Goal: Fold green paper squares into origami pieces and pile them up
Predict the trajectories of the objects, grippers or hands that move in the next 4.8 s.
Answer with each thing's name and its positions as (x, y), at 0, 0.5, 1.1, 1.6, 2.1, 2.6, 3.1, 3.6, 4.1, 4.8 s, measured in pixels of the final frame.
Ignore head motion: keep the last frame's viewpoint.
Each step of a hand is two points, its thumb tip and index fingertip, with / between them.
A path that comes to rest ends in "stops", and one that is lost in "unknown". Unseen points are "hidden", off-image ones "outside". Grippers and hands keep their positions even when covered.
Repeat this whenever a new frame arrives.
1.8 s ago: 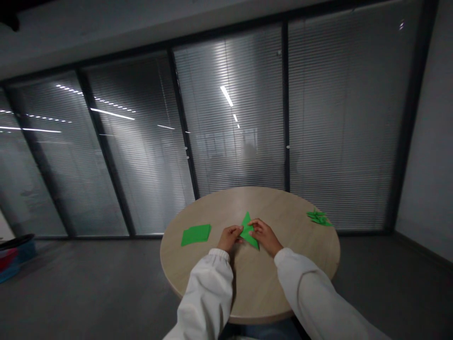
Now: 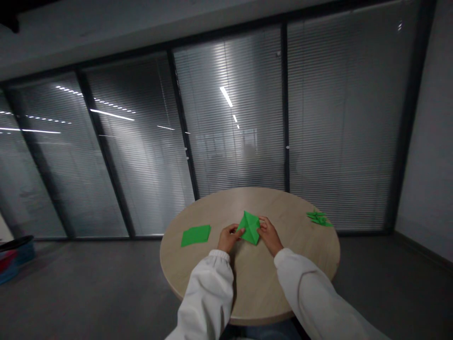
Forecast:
folded green origami paper: (249, 228) (248, 227) (249, 231) (247, 232) (248, 235) (246, 237) (246, 237) (241, 232) (237, 230) (242, 231)
left hand: (246, 230)/(245, 230) (244, 227)/(243, 229) (240, 226)/(240, 223) (237, 222)/(239, 226) (244, 230)/(242, 225) (245, 229)/(242, 223) (238, 224)/(234, 220) (231, 221)/(228, 219) (225, 219)/(222, 219) (238, 228)/(239, 226)

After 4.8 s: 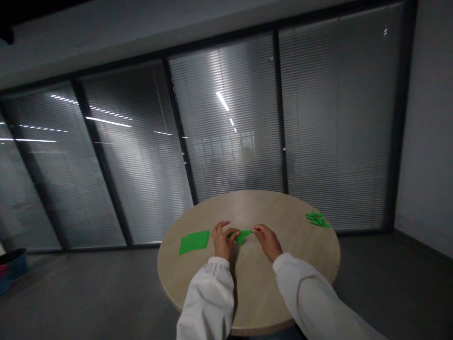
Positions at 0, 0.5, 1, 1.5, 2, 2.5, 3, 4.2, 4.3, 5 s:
left hand: (237, 233)/(238, 231) (244, 237)/(245, 236) (245, 236)/(246, 236) (239, 232)/(240, 233) unknown
right hand: (254, 230)/(251, 230) (250, 237)/(247, 234) (249, 236)/(247, 237) (254, 229)/(252, 231) (251, 232)/(252, 226) (252, 232)/(253, 238) (253, 227)/(251, 233) (253, 236)/(247, 232) (255, 237)/(246, 233) (246, 240)/(247, 242)

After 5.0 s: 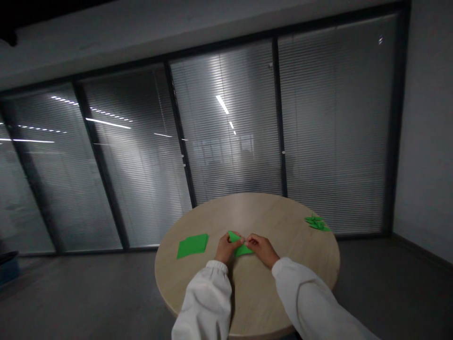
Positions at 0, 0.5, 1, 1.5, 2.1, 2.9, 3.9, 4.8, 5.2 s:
left hand: (245, 240)/(239, 237) (228, 229)/(225, 229) (240, 237)/(242, 237) (243, 239)/(245, 239) (245, 240)/(248, 242) (245, 247)/(246, 240) (248, 250)/(247, 241) (251, 245)/(245, 243) (254, 248)/(250, 254)

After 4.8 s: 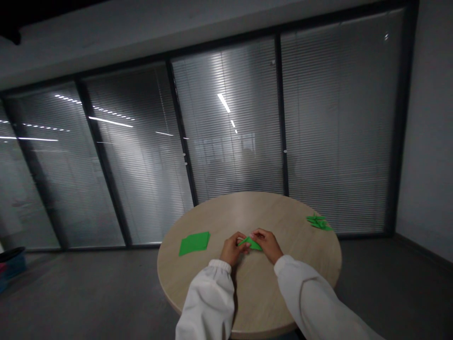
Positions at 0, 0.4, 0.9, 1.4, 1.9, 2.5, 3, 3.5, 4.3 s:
folded green origami paper: (250, 244) (250, 246) (243, 236) (243, 242) (244, 241) (244, 243) (245, 247) (248, 246) (251, 246)
left hand: (252, 244)/(247, 242) (255, 247)/(252, 253) (248, 237)/(246, 242) (246, 236)/(243, 236) (243, 236)/(242, 236) (247, 239)/(241, 238) (247, 237)/(243, 242) (251, 241)/(248, 246) (256, 249)/(255, 255)
right hand: (250, 235)/(251, 239) (249, 239)/(250, 241) (250, 236)/(249, 240) (249, 240)/(248, 242) (247, 244)/(246, 235) (248, 238)/(248, 237) stops

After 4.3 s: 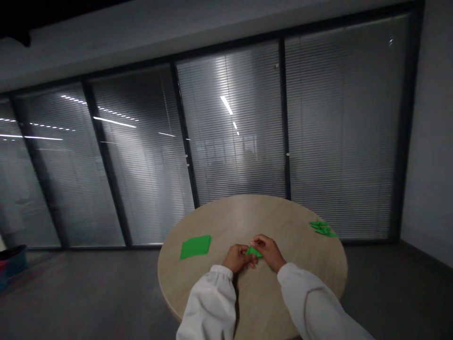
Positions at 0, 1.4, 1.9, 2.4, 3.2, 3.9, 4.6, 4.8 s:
folded green origami paper: (253, 251) (254, 246) (253, 243) (250, 243) (249, 241) (254, 244) stops
left hand: (259, 255)/(257, 261) (252, 245)/(250, 253) (250, 243)/(248, 250) (247, 239)/(247, 245) (245, 240)/(244, 244) (251, 244)/(251, 247) stops

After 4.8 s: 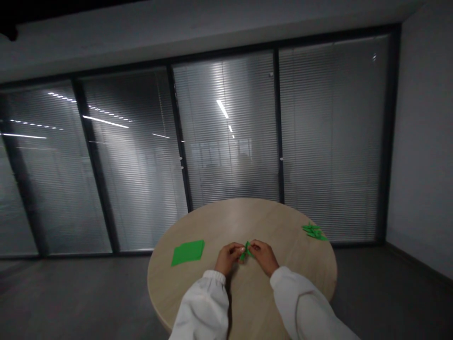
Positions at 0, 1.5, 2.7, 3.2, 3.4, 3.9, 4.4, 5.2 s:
folded green origami paper: (246, 250) (244, 251) (242, 254) (245, 256) (248, 256) (249, 257) (249, 260) (244, 252)
left hand: (246, 250)/(245, 252) (247, 256)/(242, 246) (243, 258)/(239, 248) (245, 260)/(241, 251) (248, 256)/(243, 253) (246, 254)/(246, 257) (250, 259)/(248, 263) (244, 250)/(242, 257)
right hand: (247, 247)/(247, 252) (245, 251)/(245, 254) (245, 250)/(245, 252) (247, 249)/(248, 253) (249, 247)/(249, 252) (247, 247)/(249, 251) (244, 250)/(245, 253) (243, 256)/(245, 258)

